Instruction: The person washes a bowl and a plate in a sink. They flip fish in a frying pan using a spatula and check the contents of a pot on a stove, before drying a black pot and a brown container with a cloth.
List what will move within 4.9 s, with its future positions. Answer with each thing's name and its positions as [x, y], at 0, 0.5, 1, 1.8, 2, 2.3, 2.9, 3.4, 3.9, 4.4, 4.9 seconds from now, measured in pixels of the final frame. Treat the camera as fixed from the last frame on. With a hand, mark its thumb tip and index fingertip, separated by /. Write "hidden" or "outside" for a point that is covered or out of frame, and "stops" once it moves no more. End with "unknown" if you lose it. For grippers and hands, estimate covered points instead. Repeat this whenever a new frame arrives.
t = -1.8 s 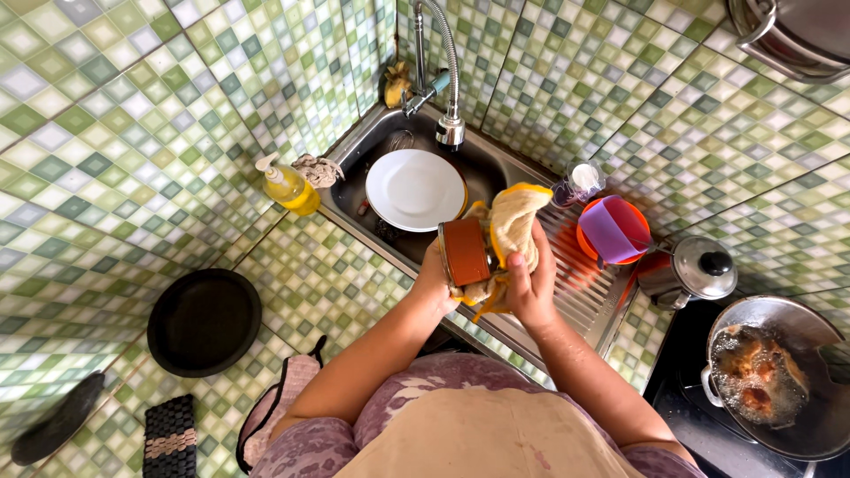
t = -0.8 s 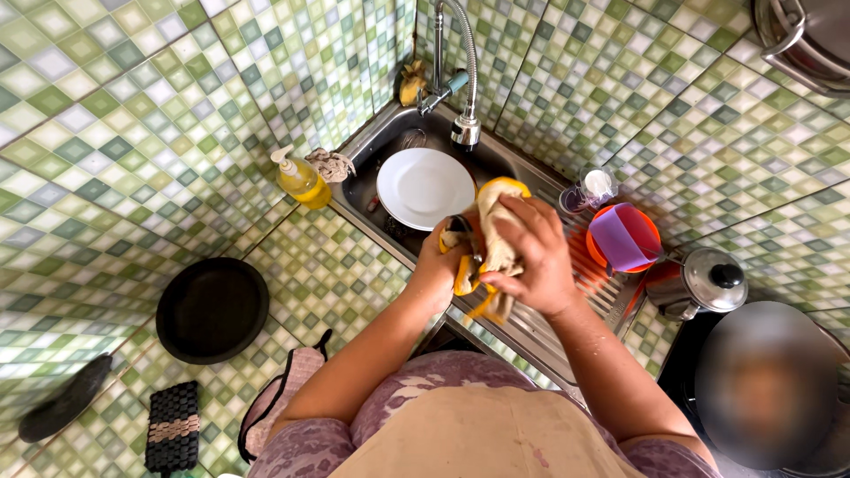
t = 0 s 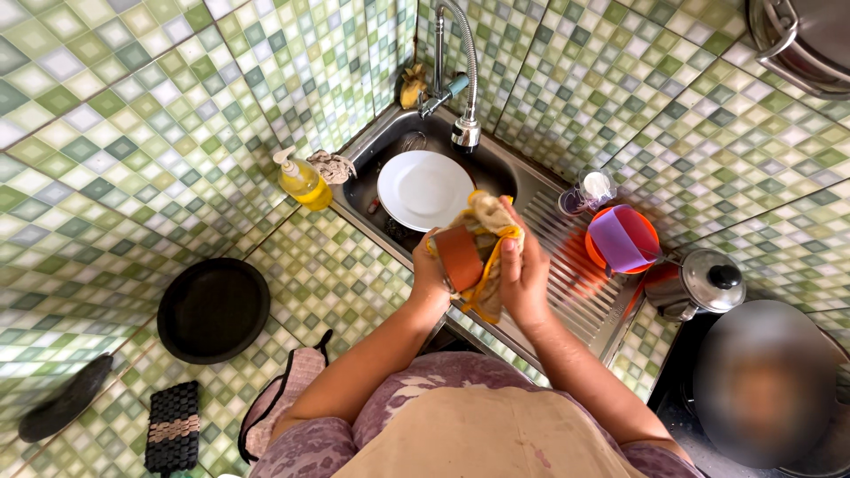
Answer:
glass container with brown band: [464, 256] [463, 257] [470, 255] [442, 250] [413, 253] [362, 297] [356, 316] [291, 294] [303, 293] [309, 300] [356, 304]
beige cloth with yellow trim: [491, 247] [499, 260] [497, 244] [413, 279] [396, 293] [382, 330] [407, 334] [405, 257] [328, 293] [362, 310] [414, 334]
left hand: [451, 236]/[458, 230] [455, 236]/[462, 235] [454, 249]/[459, 228] [380, 274]/[369, 244] [344, 294]/[320, 251] [323, 327]/[324, 283] [360, 364]/[337, 298] [323, 300]/[283, 273] [330, 294]/[320, 270] [332, 321]/[294, 279] [373, 333]/[314, 290]
right hand: [509, 237]/[507, 206] [531, 253]/[514, 217] [520, 225]/[507, 226] [462, 216]/[423, 220] [427, 214]/[387, 231] [361, 242]/[336, 271] [351, 280]/[336, 291] [438, 201]/[399, 199] [335, 296]/[322, 256] [346, 282]/[329, 265] [384, 277]/[373, 279]

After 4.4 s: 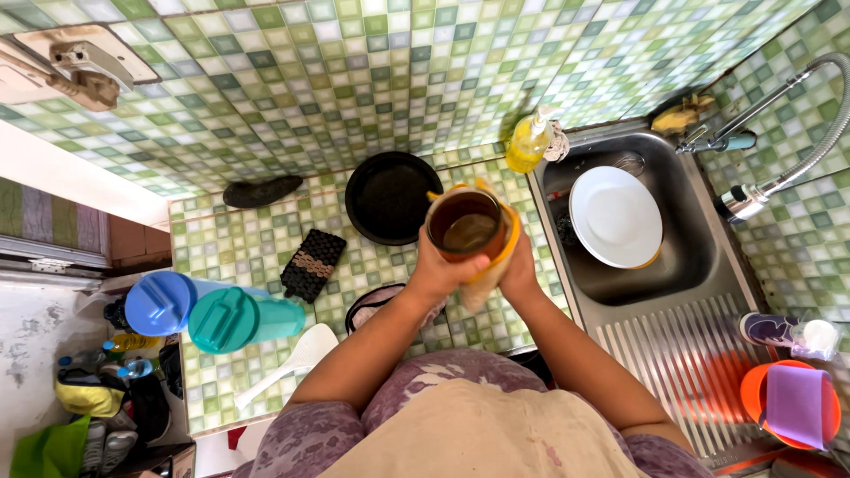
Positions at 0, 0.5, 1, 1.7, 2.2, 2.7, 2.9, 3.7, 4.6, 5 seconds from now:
glass container with brown band: [466, 228] [483, 256] [468, 245] [475, 265] [471, 247] [457, 226] [468, 242] [420, 201] [414, 164] [414, 164]
beige cloth with yellow trim: [494, 266] [503, 315] [530, 223] [513, 246] [501, 231] [516, 243] [502, 269] [498, 264] [523, 281] [618, 319]
left hand: [487, 258]/[475, 203] [505, 292]/[483, 223] [486, 279]/[464, 213] [485, 284]/[486, 225] [492, 270]/[478, 213] [477, 256]/[469, 210] [478, 279]/[465, 196] [448, 221]/[405, 177] [462, 221]/[429, 185] [592, 267]/[598, 227]
right hand: [500, 234]/[489, 210] [510, 250]/[498, 245] [559, 246]/[554, 203] [485, 303]/[487, 283] [488, 263]/[491, 245] [505, 256]/[517, 218] [501, 207]/[480, 213] [522, 228]/[495, 235] [556, 254]/[530, 249] [650, 300]/[655, 292]

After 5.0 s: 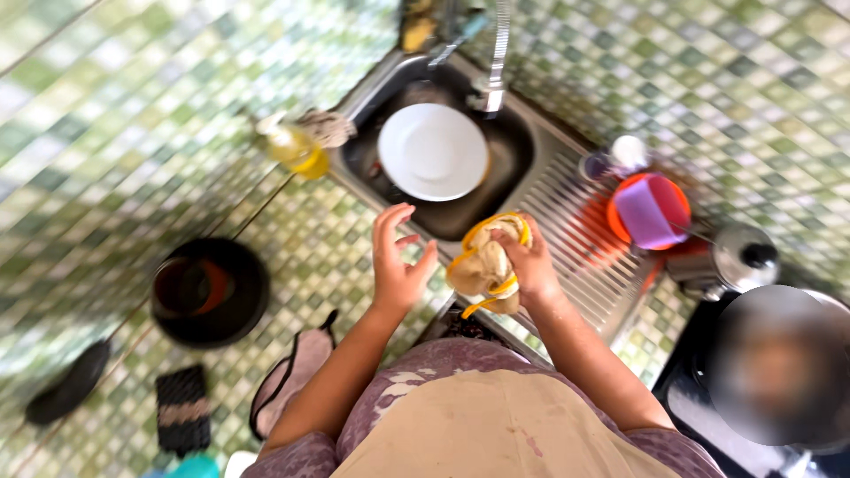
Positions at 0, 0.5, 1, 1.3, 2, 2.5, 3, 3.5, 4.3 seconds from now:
beige cloth with yellow trim: [487, 263] [566, 261] [569, 257] [595, 232] [510, 215] [530, 198] [492, 203] [530, 213] [459, 233]
small clear cup: [627, 155] [627, 155] [625, 144] [558, 134] [493, 194] [432, 186] [419, 209] [437, 222] [441, 234]
left hand: [433, 242]/[411, 208] [584, 186]/[598, 129] [629, 166]/[619, 108] [562, 133]/[560, 126] [499, 191]/[504, 166] [420, 183]/[438, 164] [406, 205]/[419, 187] [413, 210]/[427, 198] [408, 215]/[420, 210]
right hand: [498, 231]/[500, 219] [582, 232]/[577, 219] [598, 231]/[589, 217] [640, 228]/[627, 199] [487, 237]/[490, 202] [570, 181]/[555, 145] [525, 212]/[518, 184] [510, 205]/[523, 169] [485, 207]/[474, 192]

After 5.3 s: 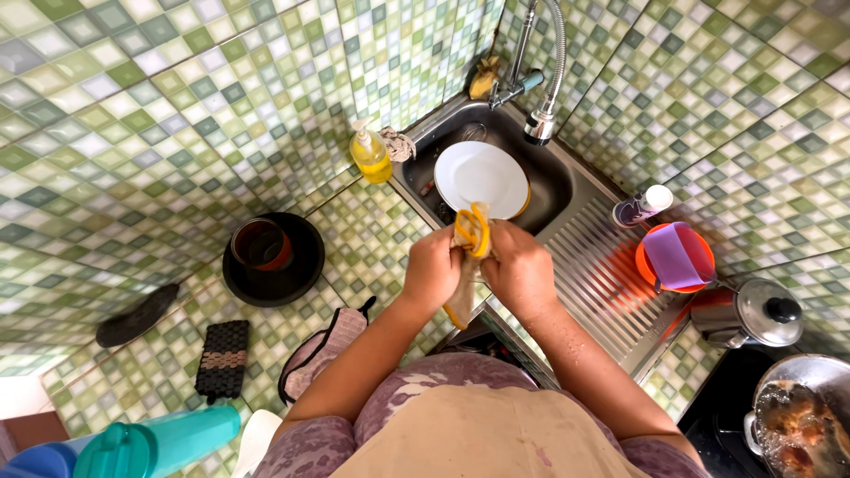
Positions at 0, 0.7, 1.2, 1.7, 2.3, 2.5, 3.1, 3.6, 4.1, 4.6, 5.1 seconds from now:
beige cloth with yellow trim: [470, 247] [467, 249] [452, 257] [445, 303] [359, 343] [336, 365] [314, 387] [319, 353] [328, 330] [335, 294] [347, 296]
left hand: [458, 243]/[467, 231] [453, 257]/[464, 237] [438, 268]/[437, 243] [436, 304]/[431, 288] [322, 374]/[320, 332] [305, 379]/[305, 350] [290, 418]/[281, 377] [259, 351]/[281, 355] [295, 334]/[289, 323] [320, 326]/[299, 303] [281, 298]/[285, 268]
right hand: [493, 251]/[488, 224] [481, 248]/[482, 228] [468, 260]/[450, 241] [463, 305]/[451, 280] [376, 360]/[371, 323] [353, 364]/[348, 351] [329, 372]/[324, 357] [361, 321]/[338, 308] [340, 313]/[310, 299] [347, 277]/[339, 275] [346, 275]/[334, 273]

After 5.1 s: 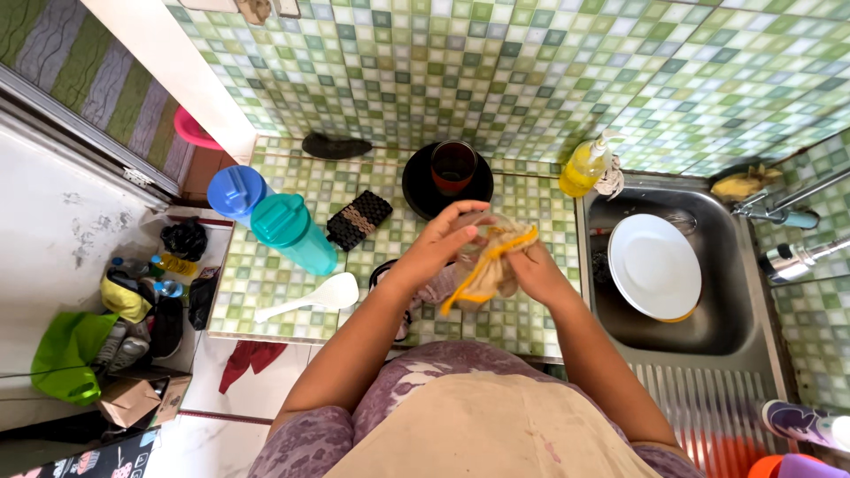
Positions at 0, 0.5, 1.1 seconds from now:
beige cloth with yellow trim: [493, 262] [503, 213] [479, 257]
small clear cup: [483, 236] [469, 215] [422, 199]
left hand: [474, 224]/[485, 203] [477, 201]/[475, 195] [423, 201]/[414, 176]
right hand: [507, 244]/[495, 236] [505, 219]/[504, 199] [504, 254]/[493, 240]

